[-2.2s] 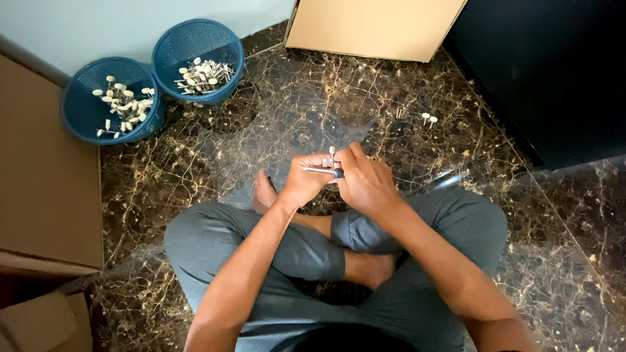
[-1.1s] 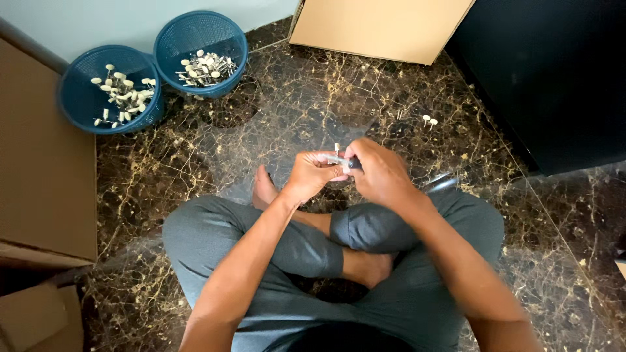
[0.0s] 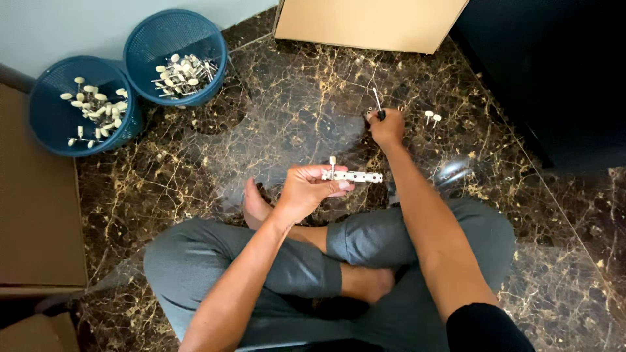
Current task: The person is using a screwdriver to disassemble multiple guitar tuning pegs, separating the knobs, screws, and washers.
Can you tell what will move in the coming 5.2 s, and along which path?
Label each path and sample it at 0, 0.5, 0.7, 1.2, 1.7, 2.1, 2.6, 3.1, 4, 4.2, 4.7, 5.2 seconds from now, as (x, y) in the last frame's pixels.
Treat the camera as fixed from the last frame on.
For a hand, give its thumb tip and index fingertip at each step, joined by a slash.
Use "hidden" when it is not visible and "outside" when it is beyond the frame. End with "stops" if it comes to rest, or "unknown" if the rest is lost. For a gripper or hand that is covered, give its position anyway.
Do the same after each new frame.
black-handled screwdriver: (380, 110) (378, 112) (386, 110) (402, 107) (371, 152) (359, 159) (354, 158) (355, 159) (368, 155) (386, 158) (436, 139) (422, 94)
perforated metal tuner plate: (353, 176) (352, 176) (352, 177) (353, 177) (349, 169) (350, 174) (349, 175) (354, 179) (338, 168) (329, 167) (328, 168) (332, 171)
white tuning knob with shaft: (333, 162) (332, 162) (332, 162) (333, 163) (324, 155) (326, 160) (326, 161) (330, 166) (313, 155) (303, 149) (304, 150) (310, 152)
left hand: (349, 186)/(346, 170) (348, 186)/(345, 170) (348, 185)/(344, 170) (349, 187)/(346, 171) (342, 180)/(340, 164) (341, 183)/(339, 167) (339, 183)/(338, 168) (347, 188)/(347, 170) (328, 174)/(329, 158) (315, 169)/(316, 155) (314, 170)/(317, 157) (320, 174)/(322, 160)
right hand: (370, 117)/(372, 116) (370, 116)/(370, 116) (373, 116)/(371, 117) (385, 108)/(384, 114) (346, 175)/(341, 174) (337, 183)/(345, 185) (335, 187)/(337, 185) (337, 189)/(340, 189) (339, 177)/(337, 174) (353, 171)/(358, 165) (396, 146)/(400, 144) (414, 112)/(415, 109)

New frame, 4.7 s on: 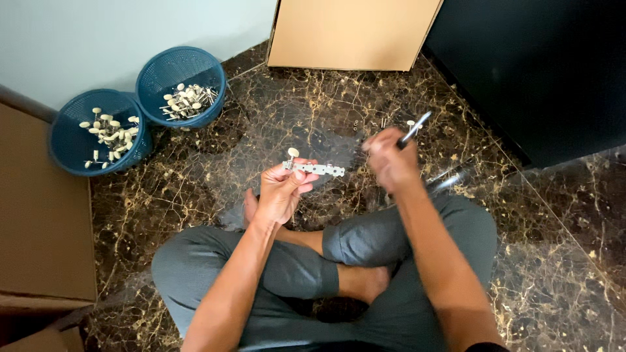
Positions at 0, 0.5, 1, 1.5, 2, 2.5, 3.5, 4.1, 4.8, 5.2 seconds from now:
black-handled screwdriver: (408, 137) (401, 106) (390, 106) (390, 106) (391, 106) (362, 120) hidden hidden (344, 156) (344, 156)
perforated metal tuner plate: (315, 169) (320, 173) (325, 174) (324, 174) (324, 174) (327, 173) (335, 181) (328, 186) (315, 184) (302, 172)
white tuning knob with shaft: (292, 154) (299, 157) (304, 158) (303, 159) (303, 158) (307, 158) (320, 161) hidden hidden hidden
left hand: (303, 171)/(305, 160) (308, 175)/(310, 164) (312, 176)/(314, 165) (312, 176)/(315, 166) (314, 176)/(315, 166) (318, 176)/(319, 164) (328, 178)/(330, 170) (321, 180)/(323, 180) (314, 174)/(318, 175) (304, 173)/(312, 177)
right hand: (374, 146)/(377, 144) (396, 122)/(396, 119) (391, 115)/(389, 118) (390, 114)/(395, 111) (392, 113)/(398, 110) (366, 124)/(363, 120) (317, 164)/(303, 153) (311, 169)/(308, 168) (311, 162)/(307, 160) (307, 170)/(302, 167)

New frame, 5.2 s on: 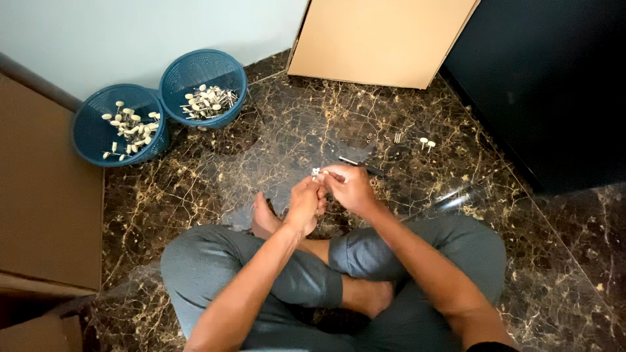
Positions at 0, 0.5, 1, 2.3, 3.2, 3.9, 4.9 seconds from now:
perforated metal tuner plate: (317, 179) (312, 181) (311, 181) (304, 177) (318, 190) (324, 177) hidden
left hand: (319, 180)/(327, 185) (313, 180)/(319, 186) (308, 184)/(316, 186) (308, 178)/(316, 175) (316, 178)/(322, 175) (316, 172)/(319, 170) (320, 171)/(320, 166)
right hand: (323, 177)/(319, 174) (317, 178)/(315, 176) (316, 180)/(312, 181) (445, 134)/(438, 133) (436, 136)/(438, 135) (333, 191)/(331, 183) (352, 143)/(348, 147)

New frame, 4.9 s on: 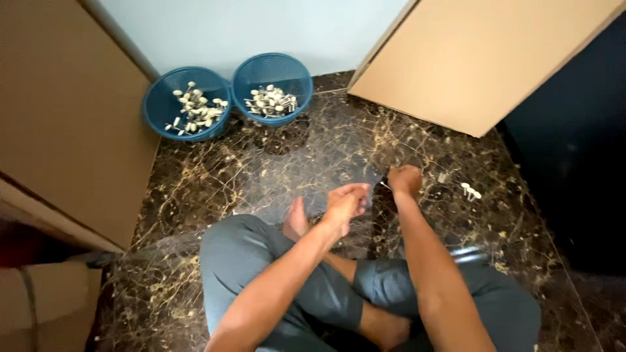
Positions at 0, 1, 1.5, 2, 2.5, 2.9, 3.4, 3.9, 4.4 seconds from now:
three-knob guitar tuner assembly: hidden hidden hidden (264, 94) (262, 83) (302, 121) (384, 186) (385, 197) (392, 196)
left hand: (366, 190)/(366, 186) (291, 124)/(295, 116) (262, 104)/(258, 93) (262, 103)/(256, 99) (252, 74)/(260, 77) (298, 104)/(299, 107) (384, 170)/(383, 173) (382, 188)/(379, 191) (386, 194)/(383, 194)
right hand: (395, 171)/(391, 173) (303, 127)/(305, 123) (267, 104)/(263, 96) (273, 100)/(269, 98) (269, 92)/(265, 85) (320, 128)/(313, 118) (407, 198)/(402, 187) (421, 192)/(412, 191) (402, 208)/(406, 195)

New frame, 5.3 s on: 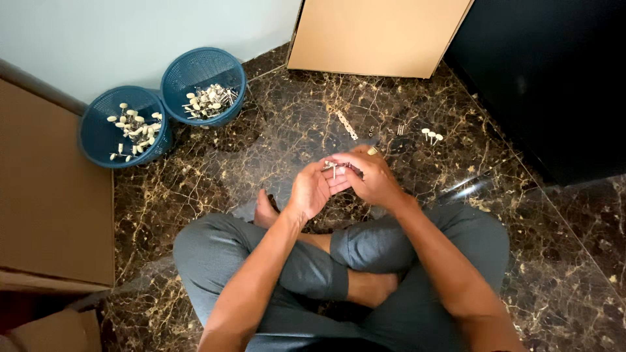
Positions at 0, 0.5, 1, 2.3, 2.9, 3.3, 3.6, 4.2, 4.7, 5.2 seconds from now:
black-handled screwdriver: (355, 156) (355, 156) (355, 156) (355, 156) (361, 158) (360, 167) (347, 172) stops
three-knob guitar tuner assembly: (336, 166) (337, 162) (330, 164) (322, 163) (314, 163) (308, 159) (306, 158) (310, 160) stops
left hand: (323, 158)/(341, 159) (312, 155)/(335, 151) (308, 155)/(330, 151) (328, 161)/(333, 155) (321, 161)/(324, 158) (317, 158)/(318, 154) (316, 157)/(316, 152) (319, 160)/(319, 154) stops
right hand: (344, 168)/(333, 158) (361, 150)/(360, 132) (358, 163)/(356, 156) (369, 161)/(369, 158) (363, 166)/(367, 162) (357, 173)/(361, 167) (347, 176)/(348, 173) (349, 172)/(345, 190) (347, 174)/(340, 188) (343, 180)/(347, 165)

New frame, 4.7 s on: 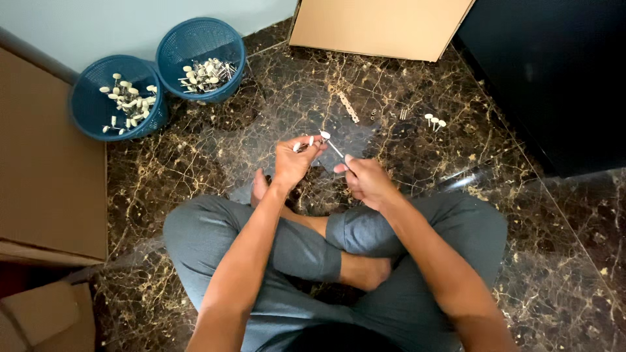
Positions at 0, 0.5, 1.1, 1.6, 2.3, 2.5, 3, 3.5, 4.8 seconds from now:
right hand: (348, 155)/(341, 169) (344, 161)/(349, 146) (339, 160)/(346, 150) (342, 159)/(341, 151) (345, 155)/(350, 150) (342, 157)/(342, 151) (344, 156)/(343, 151) (345, 156)/(347, 152) (342, 156)/(349, 153)

